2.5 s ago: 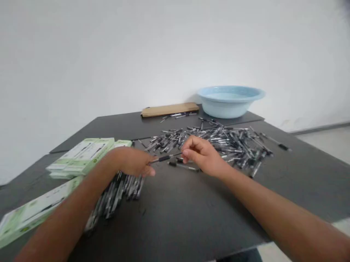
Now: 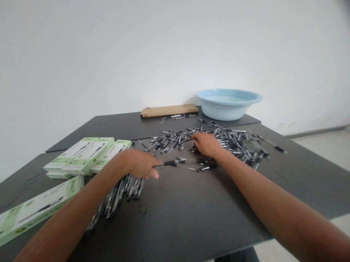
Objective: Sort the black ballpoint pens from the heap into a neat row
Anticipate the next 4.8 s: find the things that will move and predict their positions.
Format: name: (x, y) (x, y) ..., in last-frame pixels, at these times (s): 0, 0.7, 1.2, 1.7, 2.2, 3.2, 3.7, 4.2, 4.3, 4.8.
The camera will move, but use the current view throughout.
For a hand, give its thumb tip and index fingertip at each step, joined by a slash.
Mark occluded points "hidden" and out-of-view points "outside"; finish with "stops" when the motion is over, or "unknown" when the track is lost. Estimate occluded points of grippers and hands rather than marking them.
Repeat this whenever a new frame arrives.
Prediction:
black ballpoint pen: (166, 164) (166, 163) (166, 163) (162, 158) (163, 158) (162, 156) (163, 158) (164, 159) (165, 159) (166, 162)
left hand: (156, 175)/(160, 167) (155, 175)/(157, 169) (156, 175)/(157, 170) (153, 171)/(148, 176) (154, 172)/(148, 177) (155, 172)/(150, 177) (156, 172)/(148, 176) (159, 174)/(149, 177) (159, 174)/(150, 178) (159, 177)/(153, 178)
right hand: (195, 141)/(193, 140) (182, 139)/(184, 136) (184, 139)/(185, 136) (188, 140)/(185, 140) (182, 152)/(182, 151) (183, 153)/(184, 154) (184, 151)/(184, 152) (183, 154)/(184, 155) (182, 156)/(183, 156) (179, 158)/(181, 161)

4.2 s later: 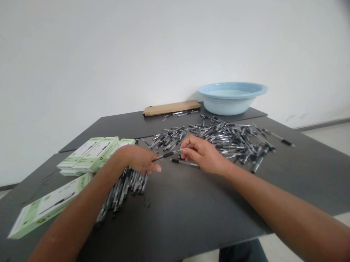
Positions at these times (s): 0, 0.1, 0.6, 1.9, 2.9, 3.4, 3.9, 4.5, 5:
black ballpoint pen: (165, 156) (166, 156) (167, 159) (167, 160) (168, 161) (168, 161) (167, 163) (163, 158) (163, 158)
left hand: (160, 170)/(152, 173) (160, 171)/(152, 174) (160, 173)/(155, 174) (160, 174)/(155, 177) (158, 176)/(151, 180) (156, 175)/(151, 181) (156, 176)/(151, 179) (156, 171)/(151, 172) (155, 169)/(153, 168)
right hand: (183, 150)/(183, 151) (182, 152)/(183, 152) (179, 154)/(181, 157) (180, 162)/(178, 157) (178, 160)/(181, 163) (177, 163)/(181, 163) (178, 167)/(179, 163) (202, 126)/(206, 134) (212, 131)/(215, 135)

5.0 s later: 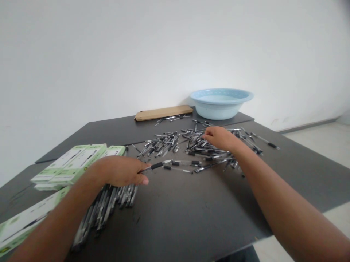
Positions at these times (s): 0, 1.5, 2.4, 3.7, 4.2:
black ballpoint pen: (155, 166) (158, 169) (149, 162) (147, 162) (151, 165)
left hand: (146, 179)/(144, 178) (146, 182)/(147, 179) (138, 176)/(143, 170) (135, 176)/(140, 173) (139, 180)/(137, 185)
right hand: (205, 136)/(207, 140) (183, 165)/(183, 163) (177, 133)/(178, 135) (167, 125)/(167, 124) (171, 150)/(170, 148)

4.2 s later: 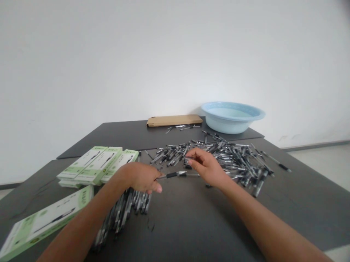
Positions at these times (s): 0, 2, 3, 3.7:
right hand: (190, 163)/(188, 161) (183, 174)/(180, 169) (182, 178)/(182, 178) (182, 181)/(181, 178)

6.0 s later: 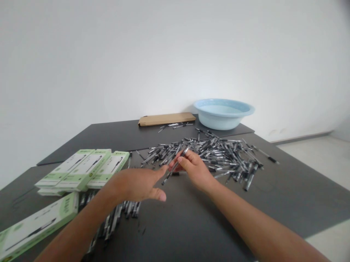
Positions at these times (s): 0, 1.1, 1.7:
black ballpoint pen: (173, 167) (192, 163) (192, 164)
right hand: (177, 157)/(176, 160) (193, 141)/(191, 166) (193, 142)/(191, 163)

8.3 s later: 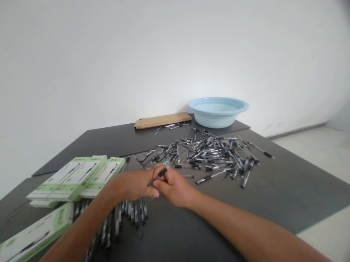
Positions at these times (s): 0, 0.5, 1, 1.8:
black ballpoint pen: (158, 176) (160, 175) (153, 176) (158, 184)
right hand: (151, 183)/(156, 181) (154, 182)/(156, 175) (170, 167)/(165, 164) (194, 157)/(192, 156)

